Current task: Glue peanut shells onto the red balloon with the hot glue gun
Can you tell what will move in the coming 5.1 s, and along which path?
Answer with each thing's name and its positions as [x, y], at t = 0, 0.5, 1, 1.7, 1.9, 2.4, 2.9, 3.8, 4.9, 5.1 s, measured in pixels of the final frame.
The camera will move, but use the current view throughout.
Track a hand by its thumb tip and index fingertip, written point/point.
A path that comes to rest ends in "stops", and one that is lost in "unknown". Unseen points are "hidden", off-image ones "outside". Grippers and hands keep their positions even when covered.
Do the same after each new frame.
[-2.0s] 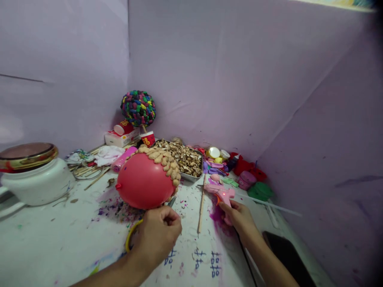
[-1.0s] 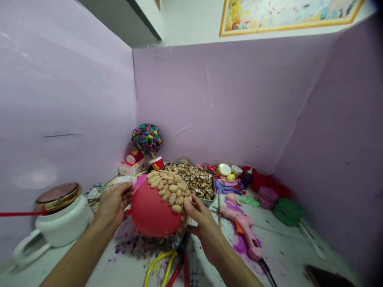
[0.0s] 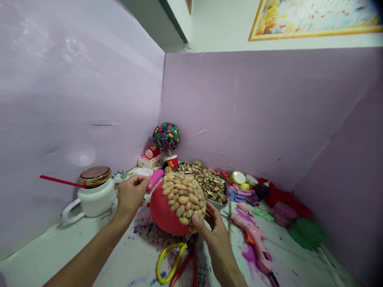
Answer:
red balloon partly covered with peanut shells: [178, 204] [177, 204] [177, 205] [175, 207] [176, 207] [177, 205] [174, 207] [165, 202] [175, 206] [176, 206]
left hand: [150, 180]/[150, 182] [150, 188]/[152, 187] [164, 214]/[168, 215] [145, 198]/[148, 197] [147, 200]/[150, 200] [161, 214]/[164, 214] [152, 200]/[152, 201] [138, 185]/[136, 184] [159, 209]/[162, 209] [159, 212]/[164, 210]
right hand: [196, 214]/[203, 201] [191, 216]/[202, 204] [187, 221]/[201, 206] [190, 222]/[200, 204] [193, 220]/[202, 205] [192, 219]/[203, 207] [181, 231]/[198, 207] [185, 232]/[192, 206] [184, 226]/[199, 202] [186, 224]/[200, 203]

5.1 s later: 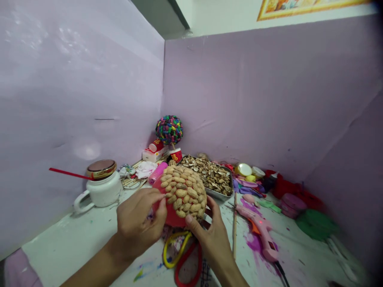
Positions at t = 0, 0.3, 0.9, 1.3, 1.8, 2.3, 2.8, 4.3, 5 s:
left hand: [163, 202]/[167, 200] [170, 207]/[174, 208] [179, 209]/[174, 221] [177, 209]/[179, 218] [175, 212]/[179, 214] [174, 180]/[174, 168] [179, 194]/[177, 173] [180, 201]/[179, 178] [180, 199]/[177, 177]
right hand: [189, 213]/[203, 194] [189, 214]/[203, 195] [188, 218]/[203, 196] [187, 219]/[203, 196] [189, 218]/[204, 196] [195, 212]/[205, 195] [208, 209]/[208, 214] [203, 208]/[201, 208] [204, 205]/[204, 215]

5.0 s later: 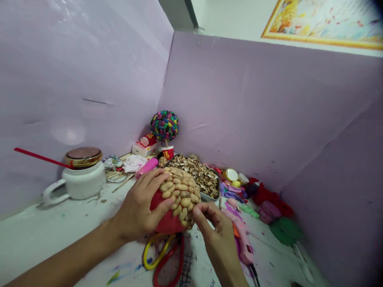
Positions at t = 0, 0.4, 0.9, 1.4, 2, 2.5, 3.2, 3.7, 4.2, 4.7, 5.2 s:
red balloon partly covered with peanut shells: [175, 200] [176, 201] [175, 201] [176, 202] [174, 200] [172, 200] [173, 200] [157, 182] [151, 179] stops
left hand: [170, 199]/[170, 176] [170, 201]/[172, 177] [168, 199]/[170, 176] [169, 201]/[171, 178] [165, 197]/[169, 176] [165, 196]/[169, 175] [165, 198]/[169, 177] [145, 165]/[147, 160] [136, 160]/[140, 159] stops
right hand: [194, 207]/[193, 217] [193, 207]/[196, 219] [195, 207]/[193, 220] [192, 208]/[194, 221] [191, 205]/[194, 217] [193, 203]/[193, 215] [191, 207]/[193, 216] [227, 193]/[225, 204] [209, 200]/[206, 204] [192, 208]/[190, 198] [178, 215]/[179, 193]

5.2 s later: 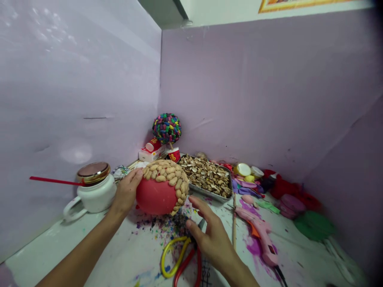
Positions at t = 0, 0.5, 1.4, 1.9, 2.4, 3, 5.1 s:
red balloon partly covered with peanut shells: [162, 187] [158, 187] [173, 187] [173, 187] [181, 192] [168, 191] [171, 184]
left hand: [141, 171]/[145, 168] [138, 170]/[143, 167] [188, 238]/[203, 234] [200, 244]/[214, 243] [172, 194]/[177, 172] [155, 189]/[158, 174] [180, 201]/[182, 191]
right hand: [191, 221]/[188, 198] [184, 234]/[181, 202] [198, 232]/[186, 204] [221, 206]/[215, 191] [207, 214]/[198, 199] [189, 205]/[184, 196] [229, 276]/[225, 284]

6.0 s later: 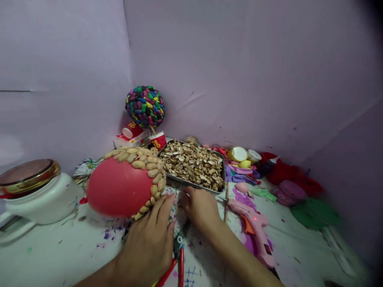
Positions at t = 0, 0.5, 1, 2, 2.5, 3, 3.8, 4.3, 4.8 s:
red balloon partly covered with peanut shells: [126, 183] [126, 183] [129, 187] [149, 197] [157, 202] [159, 203] [158, 206] stops
left hand: [168, 222]/[175, 196] [170, 224]/[177, 202] [99, 166]/[98, 153] unknown
right hand: [186, 194]/[185, 196] [179, 194]/[176, 195] [166, 195]/[165, 201] [176, 198]/[171, 199] [201, 214]/[195, 211] [208, 214]/[205, 207] [205, 222]/[199, 228] [188, 218]/[184, 219] [194, 217]/[194, 217]

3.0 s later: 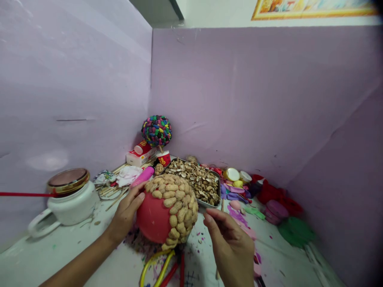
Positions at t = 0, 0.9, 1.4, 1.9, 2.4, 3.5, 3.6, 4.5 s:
right hand: [207, 216]/[205, 212] [205, 218]/[202, 222] [194, 216]/[191, 216] [198, 217]/[198, 215] [189, 219]/[186, 219] [191, 220]/[185, 216] [190, 221]/[184, 217] [186, 220]/[174, 225]

